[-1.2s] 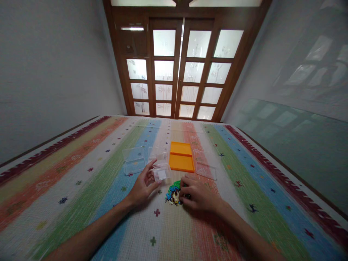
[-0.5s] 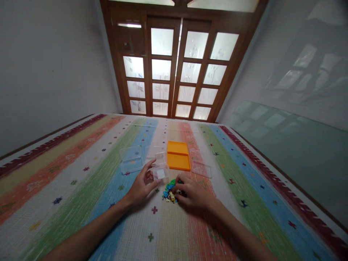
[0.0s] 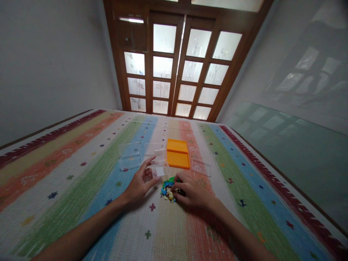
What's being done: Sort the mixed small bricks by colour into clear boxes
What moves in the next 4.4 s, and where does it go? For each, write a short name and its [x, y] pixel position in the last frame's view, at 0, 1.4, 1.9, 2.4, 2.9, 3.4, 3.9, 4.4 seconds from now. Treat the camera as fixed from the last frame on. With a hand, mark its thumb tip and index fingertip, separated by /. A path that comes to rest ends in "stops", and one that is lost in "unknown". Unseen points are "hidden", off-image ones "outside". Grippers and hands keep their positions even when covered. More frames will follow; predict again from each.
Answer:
right hand: [174, 194]/[171, 195] [177, 195]/[170, 197] [176, 195]/[168, 199] [175, 197]/[172, 199] [174, 199]/[169, 199] [176, 195]/[174, 199] [176, 205]/[174, 201] [178, 202]/[177, 199]

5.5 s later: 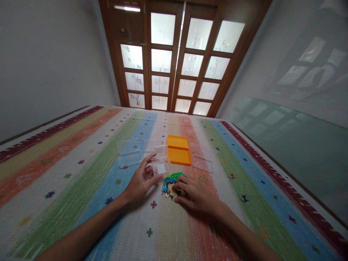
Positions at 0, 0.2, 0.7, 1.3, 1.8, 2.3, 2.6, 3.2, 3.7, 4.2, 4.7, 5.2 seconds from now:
small clear plastic box with white label: [160, 168] [160, 168] [160, 168] [160, 168] [160, 168] [160, 169] [160, 169] [161, 169] [165, 171] stops
left hand: [160, 174]/[156, 155] [160, 174]/[156, 155] [161, 174]/[156, 155] [160, 174]/[155, 155] [160, 174]/[155, 155] [162, 175]/[157, 155] [161, 175]/[157, 156] [163, 175]/[158, 156] [166, 179]/[161, 158] [168, 181]/[163, 160] stops
right hand: [176, 199]/[173, 194] [176, 199]/[175, 194] [182, 187]/[179, 189] [177, 197]/[175, 195] [176, 197]/[175, 195] [176, 196]/[176, 196] [179, 192]/[176, 195] [180, 190]/[177, 192] [179, 177]/[180, 178] [170, 171]/[171, 172] [171, 172]/[170, 173] [174, 167]/[171, 167]

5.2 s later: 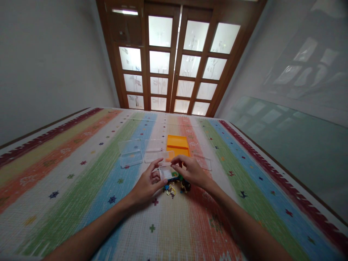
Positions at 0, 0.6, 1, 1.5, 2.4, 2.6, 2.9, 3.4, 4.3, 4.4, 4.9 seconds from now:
left hand: [168, 181]/[164, 160] [166, 178]/[162, 159] [163, 174]/[158, 156] [163, 173]/[158, 156] [164, 172]/[157, 155] [164, 173]/[157, 155] [164, 173]/[157, 155] [164, 174]/[158, 156] [163, 174]/[158, 156] [164, 174]/[158, 156] [165, 176]/[159, 158]
right hand: [174, 166]/[172, 166] [180, 174]/[173, 174] [179, 194]/[173, 194] [177, 194]/[172, 194] [179, 195]/[175, 195] [176, 197]/[174, 194] [176, 197]/[175, 193] [177, 194]/[175, 195] [175, 190]/[173, 192] [174, 190]/[172, 192] [178, 171]/[175, 171]

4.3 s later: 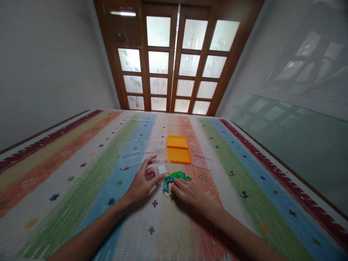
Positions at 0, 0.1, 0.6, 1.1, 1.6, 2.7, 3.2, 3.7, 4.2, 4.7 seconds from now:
right hand: [175, 191]/[173, 192] [174, 191]/[172, 193] [177, 172]/[174, 172] [171, 171]/[168, 170] [173, 171]/[165, 170] [176, 197]/[172, 199] [176, 196]/[173, 198] [172, 198]/[170, 202] [174, 195]/[170, 199] [176, 196]/[170, 201]

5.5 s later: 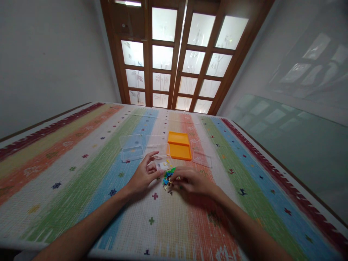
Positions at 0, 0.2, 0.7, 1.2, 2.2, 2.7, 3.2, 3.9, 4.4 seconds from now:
pile of small mixed-colour bricks: [171, 179] [171, 179] [171, 179] [171, 179] [171, 179] [171, 179] [171, 179] [180, 176] [178, 177]
right hand: [174, 182]/[171, 185] [176, 167]/[173, 168] [164, 166]/[159, 164] [177, 177]/[173, 180] [176, 173]/[176, 174] [170, 164]/[168, 165] [183, 160]/[182, 163] [178, 188]/[173, 171] [179, 195]/[173, 175]

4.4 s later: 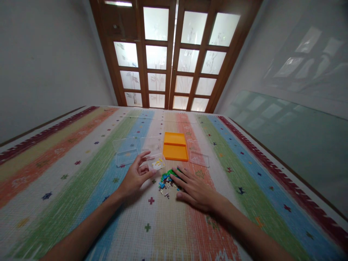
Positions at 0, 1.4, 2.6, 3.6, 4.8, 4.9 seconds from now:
small clear plastic box with white label: [157, 164] [156, 164] [171, 173] [171, 177] [104, 161] [104, 161]
pile of small mixed-colour bricks: [170, 182] [179, 187] stops
left hand: [156, 170]/[152, 152] [157, 171]/[151, 153] [168, 186]/[163, 160] [163, 190]/[170, 189] [105, 171]/[103, 172] [105, 171]/[103, 172]
right hand: [176, 198]/[169, 177] [189, 186]/[180, 175] [180, 190]/[181, 162] [180, 191]/[181, 166] [194, 172]/[191, 169] [193, 172]/[190, 170]

